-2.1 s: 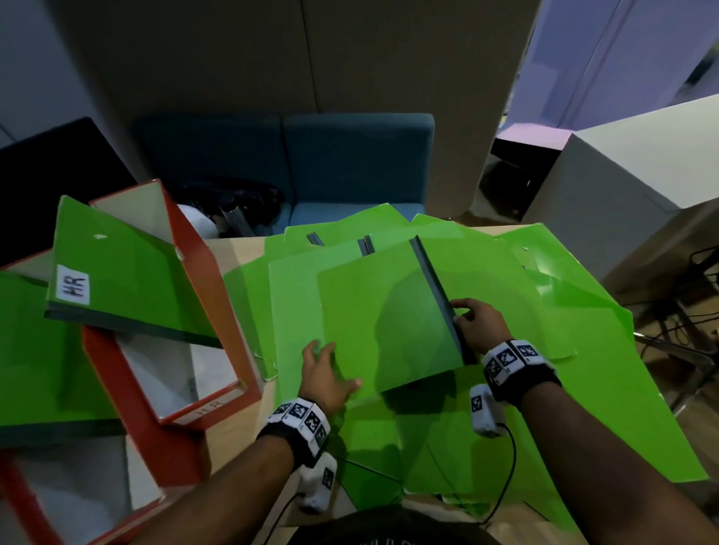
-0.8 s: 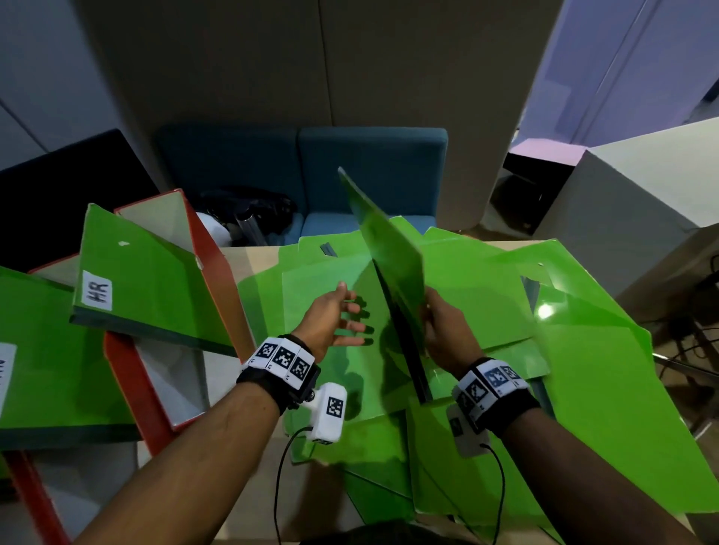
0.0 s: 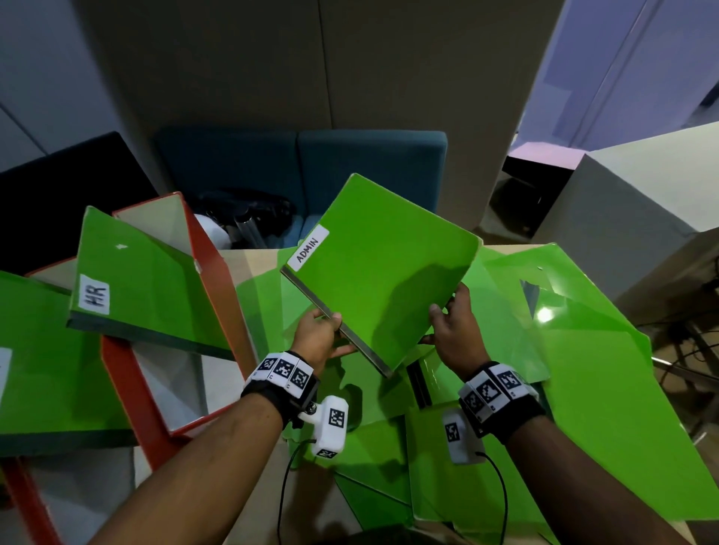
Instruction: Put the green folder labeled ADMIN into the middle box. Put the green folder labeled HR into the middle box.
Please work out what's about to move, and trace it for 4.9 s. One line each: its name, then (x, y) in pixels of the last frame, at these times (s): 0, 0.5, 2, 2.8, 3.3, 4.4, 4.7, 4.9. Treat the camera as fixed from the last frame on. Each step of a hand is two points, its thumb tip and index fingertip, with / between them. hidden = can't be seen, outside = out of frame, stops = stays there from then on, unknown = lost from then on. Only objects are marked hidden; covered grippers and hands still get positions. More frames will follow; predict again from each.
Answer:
green folder labeled ADMIN: (380, 270) (371, 266) outside (36, 356) (31, 340) (35, 350) stops
light green folder labeled H.R: (489, 315) (489, 315) (489, 315) (489, 315) (489, 315) (391, 324) (397, 331) (398, 331)
left hand: (339, 320)/(331, 312) (332, 322)/(321, 304) outside (17, 462)/outside (1, 401)/outside (327, 357)/(326, 332) (311, 385)/(300, 361) (307, 381)/(292, 360)
right hand: (432, 306)/(441, 285) (438, 298)/(477, 281) outside (52, 453)/(25, 415) (62, 438)/(52, 427) (398, 358)/(392, 351) (426, 393)/(413, 352) (425, 392)/(413, 352)

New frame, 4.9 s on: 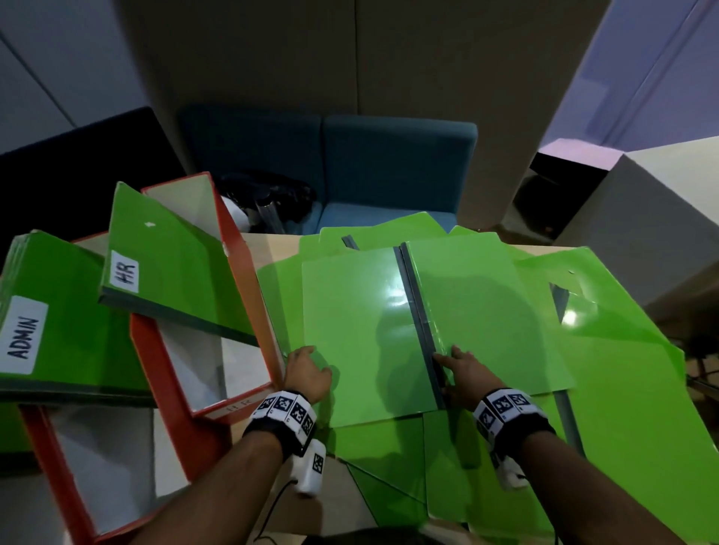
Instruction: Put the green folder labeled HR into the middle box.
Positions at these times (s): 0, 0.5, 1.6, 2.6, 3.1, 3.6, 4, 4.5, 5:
light green folder labeled H.R: (421, 328) (421, 329) (433, 316) (419, 233) (408, 251) (417, 255) (425, 256) (419, 235) (412, 232)
left hand: (327, 372)/(312, 349) (319, 356)/(300, 347) (360, 333)/(337, 295) (362, 299)/(334, 270) (325, 265)/(331, 274) (406, 307)/(412, 268) (383, 304)/(393, 260) (361, 277)/(361, 234) (334, 279)/(315, 231)
right hand: (445, 391)/(435, 350) (453, 414)/(435, 352) (535, 360)/(570, 347) (506, 290)/(504, 266) (487, 291)/(501, 259) (394, 290)/(413, 242) (464, 282)/(463, 235) (523, 289)/(533, 257) (532, 295)/(536, 268)

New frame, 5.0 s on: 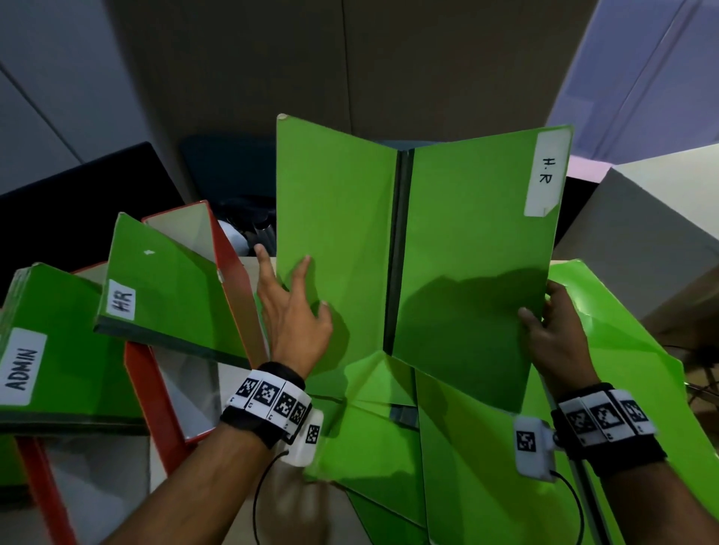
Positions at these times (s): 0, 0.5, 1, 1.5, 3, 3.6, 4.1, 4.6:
light green folder labeled H.R: (399, 253) (382, 275) (409, 274) (398, 269) hidden hidden hidden (98, 245)
green HR folder with white scuff: (172, 293) (172, 293) (172, 293) (172, 293) (172, 293) hidden hidden (166, 272)
left hand: (326, 301)/(306, 255) (352, 310)/(322, 273) (362, 283)/(345, 279) (333, 273)/(314, 278) unknown
right hand: (520, 310)/(523, 284) (531, 301)/(517, 281) (525, 299)/(516, 279) (478, 292)/(481, 274) unknown

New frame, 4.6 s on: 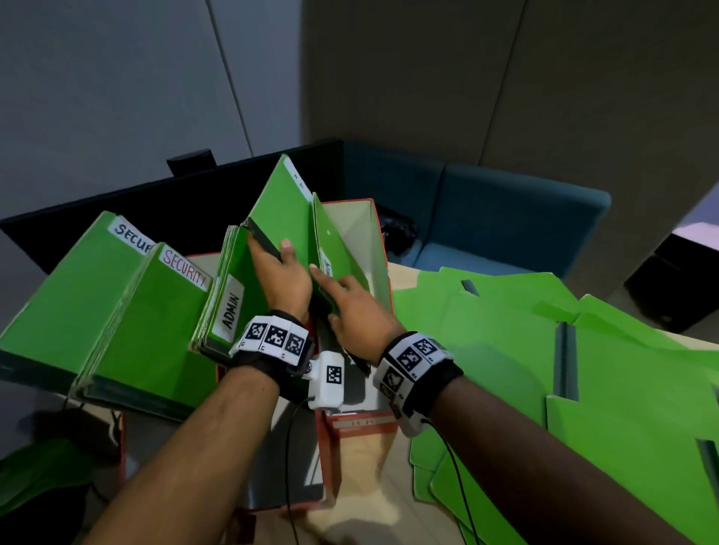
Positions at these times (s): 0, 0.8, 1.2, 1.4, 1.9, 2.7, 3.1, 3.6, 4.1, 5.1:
bright green folder labeled H.R: (674, 472) (674, 472) (674, 472) (674, 472) outside outside hidden outside outside outside
green HR folder with white scuff: (335, 256) (339, 253) (326, 275) stops
left hand: (288, 241)/(256, 226) (361, 259)/(340, 208) (512, 320)/(537, 286) (547, 366)/(556, 329) (563, 433)/(553, 422) (596, 270)/(613, 247) (546, 284)/(581, 284) (531, 326)/(576, 337) (622, 352)/(631, 282) (620, 310)/(633, 226)
right hand: (333, 316)/(310, 266) (381, 325)/(368, 311) (523, 340)/(512, 334) (602, 392)/(589, 376) outside (674, 398)/(674, 368) outside outside outside (665, 277)/(681, 242)

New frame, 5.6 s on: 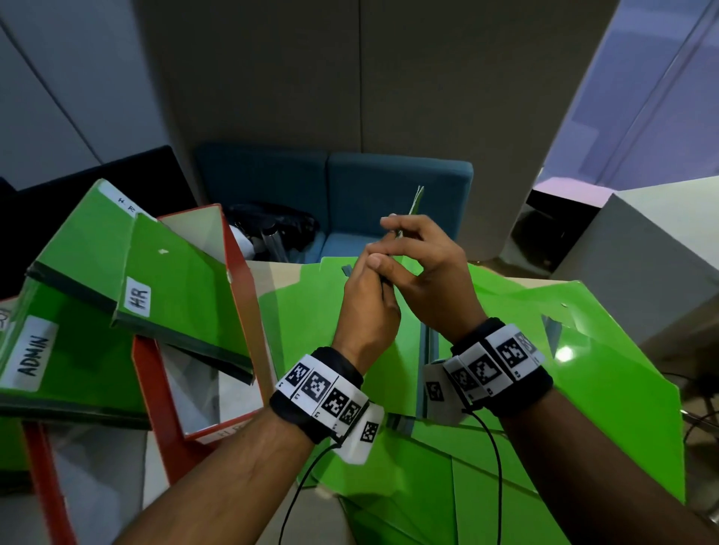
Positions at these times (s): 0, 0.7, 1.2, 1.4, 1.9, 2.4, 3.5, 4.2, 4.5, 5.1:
bright green folder labeled H.R: (407, 230) (182, 153) (32, 197) (89, 248) (150, 284) (152, 283) (186, 294) stops
left hand: (381, 281)/(391, 230) (156, 188)/(89, 129) outside (28, 266)/outside (118, 328)/(81, 278) (176, 328)/(195, 279) (389, 402)/(391, 380) (359, 419)/(352, 375) (355, 421)/(350, 387) (356, 425)/(347, 382)
right hand: (375, 256)/(373, 246) (245, 284)/(237, 229) (119, 314)/(118, 267) (134, 346)/(127, 295) (160, 335)/(187, 321) (215, 318)/(206, 301) (451, 412)/(445, 388) (485, 450)/(511, 391) (485, 446)/(502, 398) (502, 428)/(502, 404)

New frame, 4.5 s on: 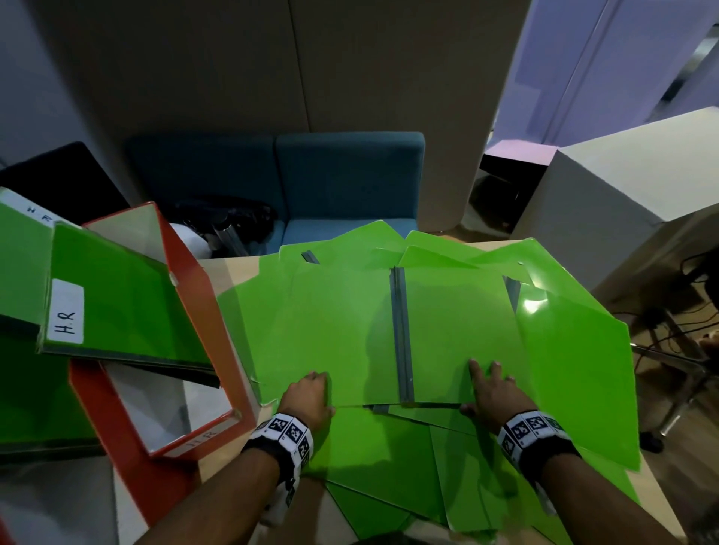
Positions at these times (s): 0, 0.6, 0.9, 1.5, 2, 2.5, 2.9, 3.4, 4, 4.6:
green folder with grey spine: (402, 335) (404, 330) (412, 310) (435, 215) (417, 222) (399, 252) (397, 263) (385, 265) (355, 265) (349, 290)
left hand: (332, 405)/(323, 373) (333, 409)/(319, 369) (324, 395)/(316, 353) (347, 294)/(343, 277) (270, 215)/(279, 219) (270, 203)/(257, 182) (268, 226)/(268, 209) (264, 220)/(231, 193) (344, 241)/(325, 214) (325, 248)/(329, 224)
right hand: (460, 408)/(471, 360) (473, 388)/(471, 365) (476, 372)/(471, 352) (496, 252)/(494, 265) (494, 246)/(488, 237) (473, 269)/(462, 267) (472, 280)/(466, 283) (469, 285)/(459, 284) (432, 291)/(415, 278) (412, 283)/(409, 248)

